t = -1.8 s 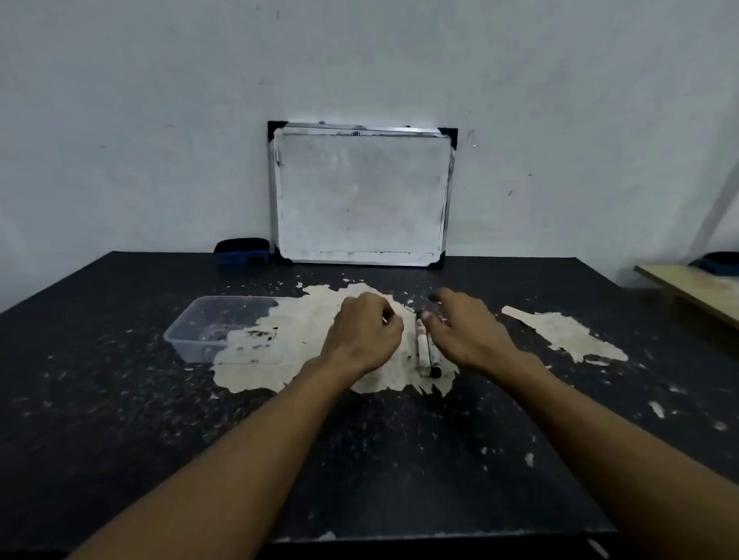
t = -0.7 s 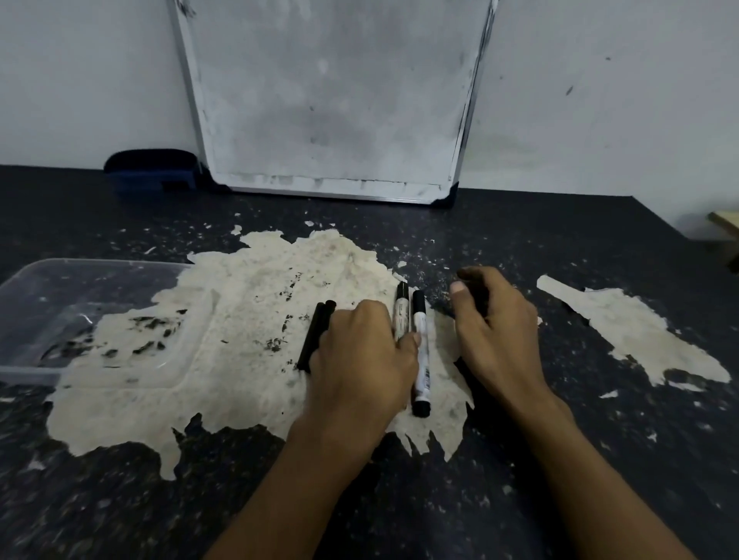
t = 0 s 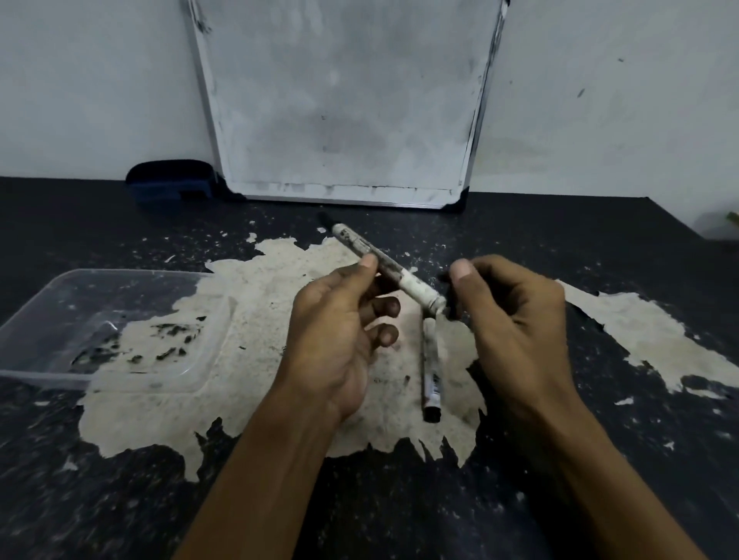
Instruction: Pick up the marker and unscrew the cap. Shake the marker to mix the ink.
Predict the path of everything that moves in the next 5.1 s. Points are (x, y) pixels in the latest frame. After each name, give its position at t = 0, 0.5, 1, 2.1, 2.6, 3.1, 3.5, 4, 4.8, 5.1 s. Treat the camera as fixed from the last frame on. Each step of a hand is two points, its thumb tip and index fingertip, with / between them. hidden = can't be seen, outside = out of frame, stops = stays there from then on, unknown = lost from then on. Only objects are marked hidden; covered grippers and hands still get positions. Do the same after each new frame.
white marker with red label: (382, 264) (404, 249) (462, 366) (459, 361) (502, 326) (506, 327) (497, 326) (479, 340) (483, 297) (513, 290)
white marker end plug: (438, 306) (496, 248) (441, 293) hidden (412, 350) (467, 450) stops
left hand: (376, 258)/(394, 268) (305, 223)/(353, 240) (396, 275)/(419, 270) (419, 299)/(399, 358) (419, 354)/(420, 331) (485, 450)/(480, 422) (483, 406)/(474, 369) (438, 338)/(435, 302) (352, 284)/(452, 303) (349, 286)/(455, 307)
right hand: (460, 262)/(440, 285) (502, 251)/(487, 243) (437, 313)/(398, 329) (423, 377)/(418, 376) (459, 323)/(464, 304) (460, 320)/(473, 311) (461, 326)/(453, 304) (432, 361)/(442, 309) (451, 288)/(440, 309) (489, 265)/(486, 302)

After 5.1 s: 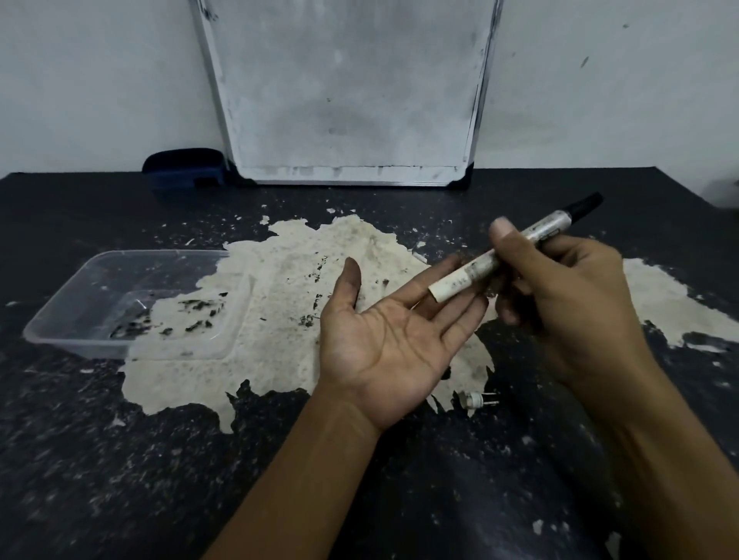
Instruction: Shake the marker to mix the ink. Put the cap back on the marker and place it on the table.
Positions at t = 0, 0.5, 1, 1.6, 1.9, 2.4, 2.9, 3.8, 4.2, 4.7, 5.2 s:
white marker with red label: (515, 246) (525, 250) (534, 253) (539, 254) (521, 264) (501, 211) (447, 232) (460, 245) (467, 247) (500, 237) (488, 248)
left hand: (361, 254)/(461, 271) (380, 266)/(477, 292) (403, 274)/(486, 308) (412, 279)/(490, 313) (413, 274)/(480, 304) (346, 254)/(420, 264) (293, 240)/(398, 234) (305, 236)/(423, 239) (312, 238)/(434, 240) (336, 238)/(451, 256) (271, 221)/(349, 232)
right hand: (492, 224)/(490, 260) (503, 222)/(508, 261) (503, 223)/(518, 262) (502, 226)/(520, 270) (499, 228)/(534, 277) (448, 198)/(461, 233) (420, 209)/(427, 241) (441, 205)/(457, 241) (447, 208)/(458, 240) (471, 210)/(502, 238) (495, 202)/(483, 250)

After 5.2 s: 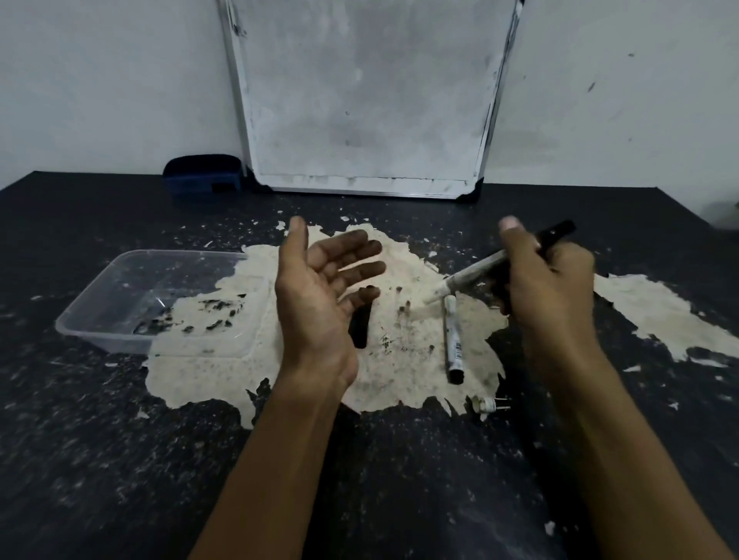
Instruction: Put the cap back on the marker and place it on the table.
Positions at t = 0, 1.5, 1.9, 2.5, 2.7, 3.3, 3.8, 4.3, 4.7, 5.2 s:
white marker with red label: (503, 259) (482, 279) (477, 282) (434, 263) (443, 262) (460, 252) (461, 277) (461, 276) (477, 265) (491, 255)
black ink cartridge: hidden hidden hidden hidden hidden hidden hidden (415, 326) (429, 299) (416, 298)
left hand: (300, 226)/(370, 239) (370, 257)/(392, 273) (455, 294)/(449, 294) (366, 231)/(372, 249) (362, 233)/(372, 254) (388, 279)/(395, 269) (379, 272)/(388, 271) (381, 270)/(389, 272) (424, 294)/(413, 278) (439, 295)/(425, 292)
right hand: (511, 216)/(498, 261) (485, 236)/(495, 279) (480, 230)/(485, 279) (422, 259)/(435, 271) (431, 254)/(437, 266) (446, 250)/(442, 266) (456, 255)/(453, 291) (451, 254)/(450, 288) (473, 245)/(466, 272) (491, 234)/(478, 263)

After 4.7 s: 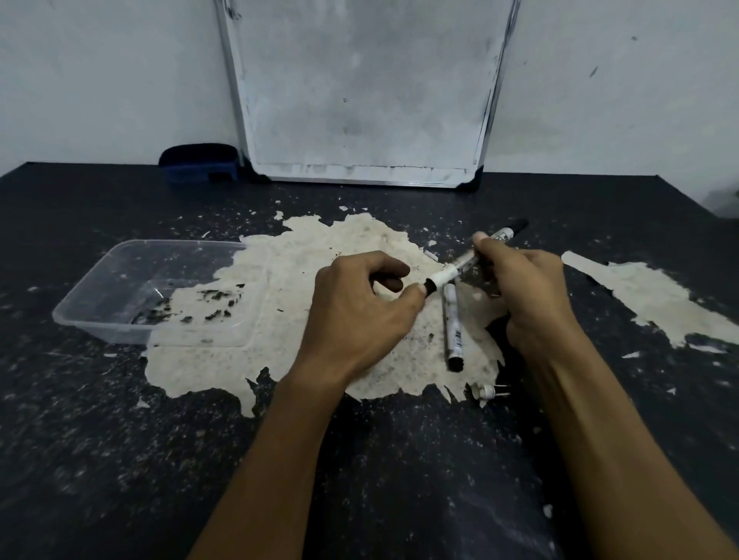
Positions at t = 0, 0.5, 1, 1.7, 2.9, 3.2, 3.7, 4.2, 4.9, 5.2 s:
white marker with red label: (477, 253) (491, 242) (453, 231) (392, 249) (485, 251) (491, 252) (491, 259) (483, 261) (493, 237) (498, 242)
black ink cartridge: (428, 286) (415, 285) (232, 267) (203, 296) (208, 293) stops
black ink cartridge: (360, 313) (360, 313) (360, 313) (360, 313) (385, 303) (394, 302) (412, 274) (409, 276) (481, 167) (488, 162)
left hand: (423, 281)/(412, 266) (439, 282)/(425, 280) (224, 281)/(227, 277) (186, 299)/(183, 287) (390, 321)/(382, 315) (393, 310)/(392, 292) (397, 286)/(390, 256) (399, 291)/(395, 257) (511, 191)/(497, 108) (502, 183)/(482, 137)
right hand: (472, 232)/(466, 260) (491, 221)/(478, 251) (452, 209)/(444, 233) (389, 225)/(375, 251) (481, 233)/(476, 249) (486, 235)/(481, 250) (486, 245)/(489, 265) (479, 245)/(478, 266) (489, 229)/(479, 237) (494, 231)/(481, 238)

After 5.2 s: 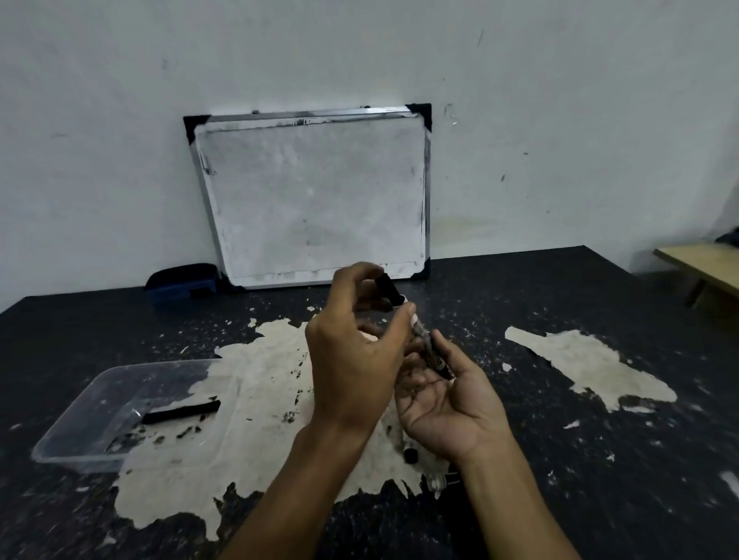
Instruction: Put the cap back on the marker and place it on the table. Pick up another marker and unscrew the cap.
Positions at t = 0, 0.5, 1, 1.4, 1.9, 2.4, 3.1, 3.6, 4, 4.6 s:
white marker with red label: (425, 339) (438, 337) (468, 346) (442, 349) (428, 353) (424, 344) (420, 341) (449, 370) (453, 385) (451, 387)
white marker with black cap: (408, 439) (408, 439) (408, 439) (408, 439) (408, 439) (408, 439) (408, 439) (408, 439) (399, 403) (310, 371)
white marker end plug: (438, 481) (438, 481) (439, 477) (370, 346) (376, 343) (373, 348) (376, 367) hidden hidden hidden
black marker end plug: (411, 456) (411, 456) (411, 456) (411, 456) (411, 456) (411, 456) (411, 456) (411, 456) (389, 434) (354, 398)
left hand: (410, 299)/(385, 270) (412, 318)/(392, 289) (455, 482)/(442, 465) (371, 354)/(368, 328) (377, 350)/(375, 325) (381, 341)/(371, 357) (373, 344)/(382, 385) (409, 387)/(395, 419) (421, 393)/(396, 409) (343, 365)/(362, 362)
right hand: (422, 329)/(409, 339) (433, 326)/(419, 335) (465, 333)/(455, 342) (443, 338)/(434, 347) (430, 340)/(427, 353) (432, 326)/(424, 339) (430, 322)/(420, 336) (445, 357)/(452, 363) (444, 374)/(453, 367) (439, 381)/(457, 379)

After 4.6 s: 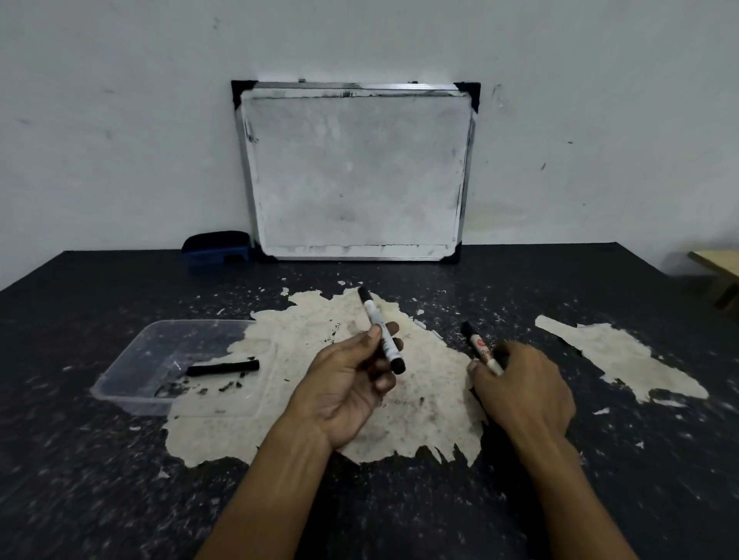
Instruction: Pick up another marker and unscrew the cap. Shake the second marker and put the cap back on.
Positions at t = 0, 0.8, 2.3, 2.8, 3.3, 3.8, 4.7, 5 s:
white marker with red label: (492, 364) (470, 375) stops
white marker with black cap: (381, 329) (342, 332) (317, 326) (333, 323) (338, 335) (340, 341) stops
left hand: (388, 334)/(404, 334) (364, 338)/(372, 345) (344, 323)/(355, 331) (361, 330)/(368, 332) (365, 338)/(370, 351) (369, 337)/(370, 356) (372, 343)/(374, 359) (369, 342)/(369, 355)
right hand: (473, 360)/(489, 360) (380, 363)/(383, 392) (418, 340)/(420, 345) (391, 357)/(366, 370) (389, 352)/(366, 378) (385, 353)/(348, 383) (387, 347)/(349, 377) (386, 352)/(351, 383)

